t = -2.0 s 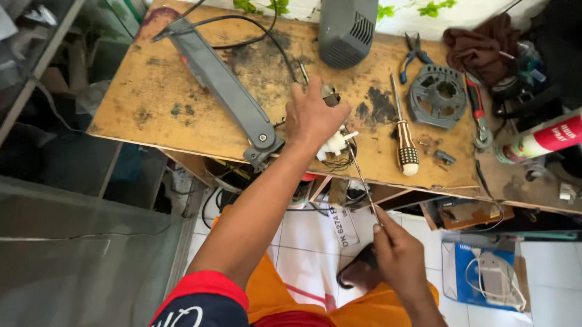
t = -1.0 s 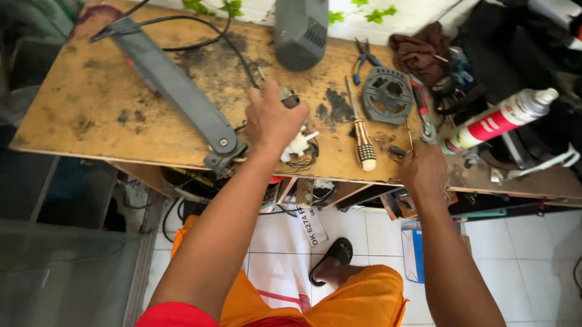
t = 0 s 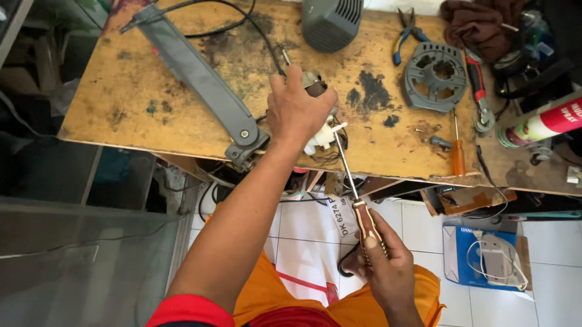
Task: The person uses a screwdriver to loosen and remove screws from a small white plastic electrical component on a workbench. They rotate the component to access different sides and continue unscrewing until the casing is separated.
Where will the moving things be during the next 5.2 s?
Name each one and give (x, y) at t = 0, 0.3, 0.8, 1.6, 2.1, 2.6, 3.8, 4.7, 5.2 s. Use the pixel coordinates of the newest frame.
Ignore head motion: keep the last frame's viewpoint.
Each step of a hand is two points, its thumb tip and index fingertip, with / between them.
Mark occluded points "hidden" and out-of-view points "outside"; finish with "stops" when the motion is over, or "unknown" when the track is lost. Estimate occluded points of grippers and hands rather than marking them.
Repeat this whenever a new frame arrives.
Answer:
large screwdriver with stars-and-stripes handle: (363, 216) (363, 212) (363, 212) (364, 211) (360, 213) (363, 214) (374, 212) (361, 213) (364, 211)
left hand: (334, 89)/(299, 67) (330, 88)/(303, 77) (333, 91)/(300, 70) (332, 90)/(300, 73) (335, 92)/(303, 71) (339, 94)/(310, 69) (341, 93)/(312, 67) (341, 91)/(312, 62) (339, 94)/(307, 61)
right hand: (368, 238)/(371, 211) (369, 231)/(371, 205) (370, 232)/(370, 206) (370, 231)/(369, 204) (377, 228)/(356, 208) (368, 227)/(365, 206) (396, 240)/(378, 209) (382, 232)/(366, 214) (368, 225)/(373, 201)

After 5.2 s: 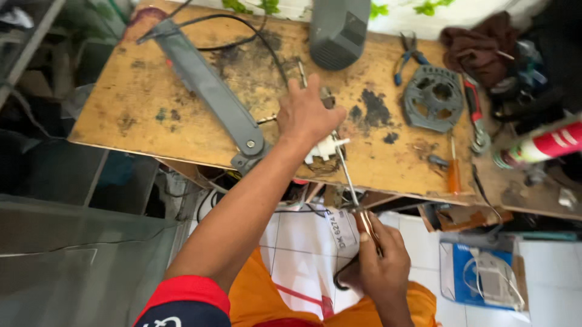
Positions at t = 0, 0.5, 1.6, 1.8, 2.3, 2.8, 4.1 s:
large screwdriver with stars-and-stripes handle: (364, 223) (366, 221) (374, 220) stops
left hand: (344, 109)/(315, 76) (342, 96)/(318, 76) (349, 102)/(322, 88) (339, 94)/(321, 100) (338, 100)/(316, 94) (337, 92)/(312, 99) (336, 95)/(317, 98)
right hand: (367, 237)/(373, 214) (392, 237)/(363, 213) (405, 237)/(376, 217) (393, 230)/(370, 213) (366, 237)/(375, 205) (380, 232)/(371, 207) (370, 237)/(379, 208)

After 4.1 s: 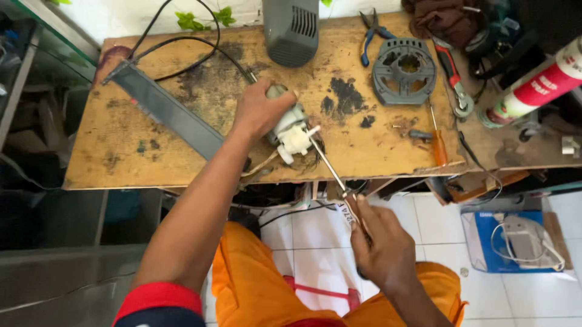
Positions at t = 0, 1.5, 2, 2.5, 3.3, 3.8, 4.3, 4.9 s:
large screwdriver with stars-and-stripes handle: (355, 207) (336, 222) (337, 220) (335, 217) (337, 216) (337, 220) (337, 219) (341, 216)
left hand: (293, 93)/(276, 100) (281, 145)/(267, 77) (286, 145)/(268, 79) (282, 142)/(282, 85) (284, 141)/(279, 86) (281, 141)/(281, 87) (287, 140)/(281, 86) (288, 140)/(282, 87)
right hand: (356, 227)/(360, 197) (341, 236)/(340, 207) (341, 236)/(341, 204) (340, 237)/(338, 207) (344, 235)/(342, 201) (344, 236)/(341, 204) (348, 236)/(340, 205) (344, 230)/(343, 199)

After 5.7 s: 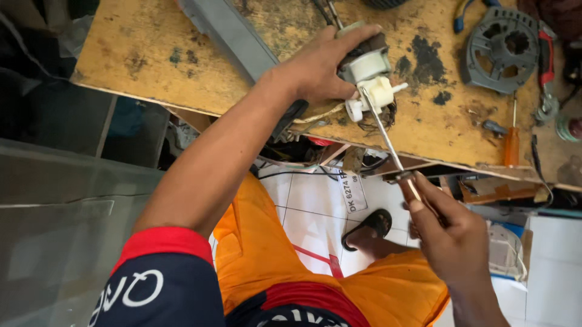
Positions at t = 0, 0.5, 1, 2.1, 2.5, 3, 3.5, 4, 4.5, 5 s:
large screwdriver with stars-and-stripes handle: (411, 191) (423, 189) (422, 185) (426, 181) (418, 179) (407, 185) (403, 180) (398, 185) (394, 184) (392, 177)
right hand: (415, 203)/(420, 176) (474, 215)/(432, 180) (423, 209)/(424, 172) (425, 208)/(431, 177) (435, 199)/(428, 171) (404, 207)/(414, 167) (402, 204)/(413, 168) (392, 201)/(404, 166) (387, 190)/(391, 171) (383, 166)/(380, 170)

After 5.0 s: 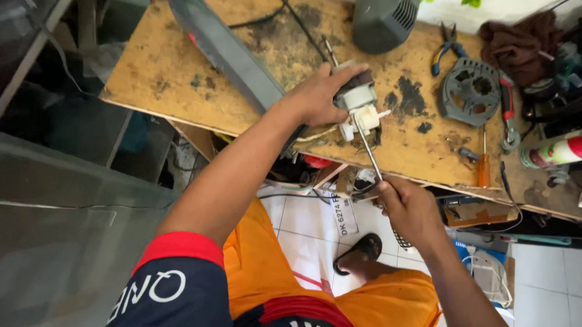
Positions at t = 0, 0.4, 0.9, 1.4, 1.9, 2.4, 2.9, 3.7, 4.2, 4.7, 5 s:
large screwdriver with stars-and-stripes handle: (385, 194) (378, 195) (380, 177) (381, 183) (359, 237) (356, 293) (358, 279) (314, 161) (360, 122) (374, 101) (377, 92)
fan motor with white plastic gearbox: (357, 97) (356, 98) (356, 99) (359, 95) (357, 98) (358, 99) (347, 69) (279, 87) (308, 92) (322, 97) (323, 96)
long gray plastic fan stand with cord: (236, 65) (236, 65) (236, 65) (236, 65) (236, 65) (236, 65) (236, 57) (221, 49) (251, 51) (271, 49) (270, 44)
left hand: (347, 121)/(364, 68) (347, 123)/(365, 67) (346, 120)/(364, 67) (357, 119)/(366, 65) (411, 116)/(372, 61) (382, 96)/(346, 50) (368, 47)/(331, 19) (248, 83)/(283, 86) (281, 85)/(308, 84) (306, 90)/(298, 68) (324, 100)/(294, 75)
right hand: (377, 184)/(374, 188) (361, 195)/(377, 187) (375, 172)/(381, 180) (369, 171)/(375, 178) (357, 222)/(353, 238) (353, 284)/(343, 274) (349, 282)/(347, 255) (308, 146)/(313, 129) (348, 119)/(356, 100) (365, 104)/(367, 85) (367, 99)/(367, 81)

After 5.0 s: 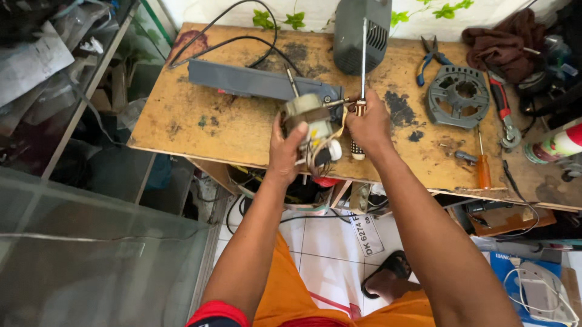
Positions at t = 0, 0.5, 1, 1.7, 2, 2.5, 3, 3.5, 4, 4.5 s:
large screwdriver with stars-and-stripes handle: (360, 111) (359, 108) (362, 118) (337, 147) (337, 146) (353, 153) (362, 244) (345, 311) (379, 227) (373, 220)
fan motor with white plastic gearbox: (309, 122) (308, 126) (310, 129) (309, 130) (309, 130) (311, 129) (315, 129) (318, 130) stops
left hand: (308, 125)/(283, 107) (307, 127)/(278, 105) (305, 133)/(281, 113) (308, 142)/(285, 115) (308, 142)/(284, 119) (308, 141)/(284, 118) (331, 154)/(314, 115) (321, 146)/(318, 111) (325, 152)/(322, 110) (322, 145)/(321, 107)
right hand: (352, 118)/(350, 103) (352, 114)/(349, 99) (350, 125)/(351, 105) (318, 152)/(328, 142) (322, 154)/(333, 136) (333, 152)/(338, 138) (348, 250)/(353, 218) outside/(343, 299) (387, 239)/(384, 217) (380, 230)/(376, 210)

